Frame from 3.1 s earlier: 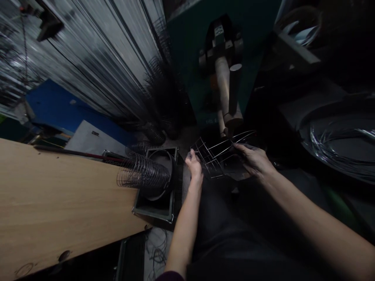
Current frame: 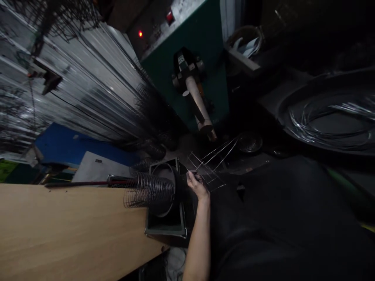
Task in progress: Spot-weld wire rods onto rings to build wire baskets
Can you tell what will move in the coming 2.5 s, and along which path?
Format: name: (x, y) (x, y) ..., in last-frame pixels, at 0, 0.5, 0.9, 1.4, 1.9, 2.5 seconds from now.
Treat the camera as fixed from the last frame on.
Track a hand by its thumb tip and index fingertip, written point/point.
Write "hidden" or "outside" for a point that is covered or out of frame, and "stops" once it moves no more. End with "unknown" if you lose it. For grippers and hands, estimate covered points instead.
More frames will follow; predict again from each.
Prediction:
left hand: (189, 171)/(196, 174) (185, 171)/(193, 171) (184, 169)/(191, 170) (183, 167)/(190, 168) (184, 163)/(192, 167) (183, 159)/(190, 163)

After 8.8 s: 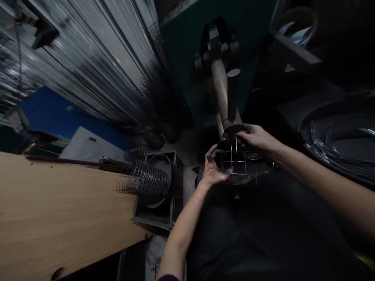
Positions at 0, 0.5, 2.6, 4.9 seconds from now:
wire basket frame: (233, 161) (231, 155) (236, 155) (263, 160)
left hand: (238, 169)/(218, 147) (234, 162)/(213, 141) (219, 158)/(210, 139) unknown
right hand: (231, 132)/(232, 132) (224, 128)/(235, 128) (236, 116)/(231, 115) outside

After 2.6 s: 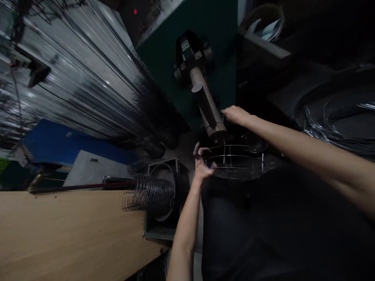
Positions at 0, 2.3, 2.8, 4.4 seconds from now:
wire basket frame: (233, 156) (255, 161) (234, 161) (225, 156)
right hand: (226, 116)/(221, 116) outside (267, 155)/(265, 152) (218, 124)/(218, 124)

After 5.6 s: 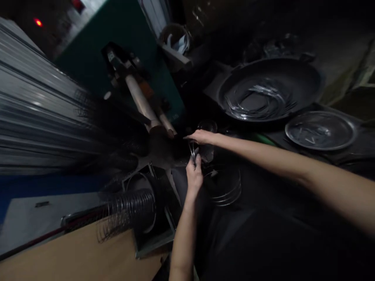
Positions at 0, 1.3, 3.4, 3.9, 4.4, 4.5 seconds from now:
wire basket frame: (212, 176) (213, 176) (181, 150) (178, 150) (181, 151) (185, 150)
left hand: (198, 154)/(200, 149) (221, 202)/(215, 184) (175, 153)/(161, 147) (170, 154)/(151, 148) (172, 154)/(154, 145) (178, 159)/(161, 147)
right hand: (193, 141)/(186, 139) (206, 173)/(211, 173) (166, 125)/(171, 123) unknown

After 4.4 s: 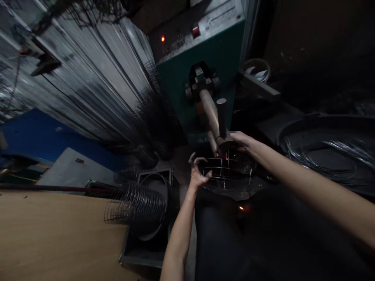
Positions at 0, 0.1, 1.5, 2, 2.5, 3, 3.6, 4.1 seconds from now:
wire basket frame: (226, 172) (231, 173) (272, 263) (270, 263) (268, 260) (260, 240) (260, 235) (253, 229)
left hand: (213, 170)/(198, 154) (218, 179)/(205, 158) (225, 189)/(224, 197) (226, 194)/(231, 183) (224, 190)/(230, 179) (212, 170)/(217, 163) (212, 163)/(216, 161) (213, 162)/(211, 162)
right hand: (216, 134)/(224, 137) (223, 131)/(232, 135) (275, 198)/(268, 193) (266, 193)/(255, 184) (257, 190)/(243, 178) (248, 168)/(232, 159) (243, 160)/(230, 153) (237, 159)/(231, 157)

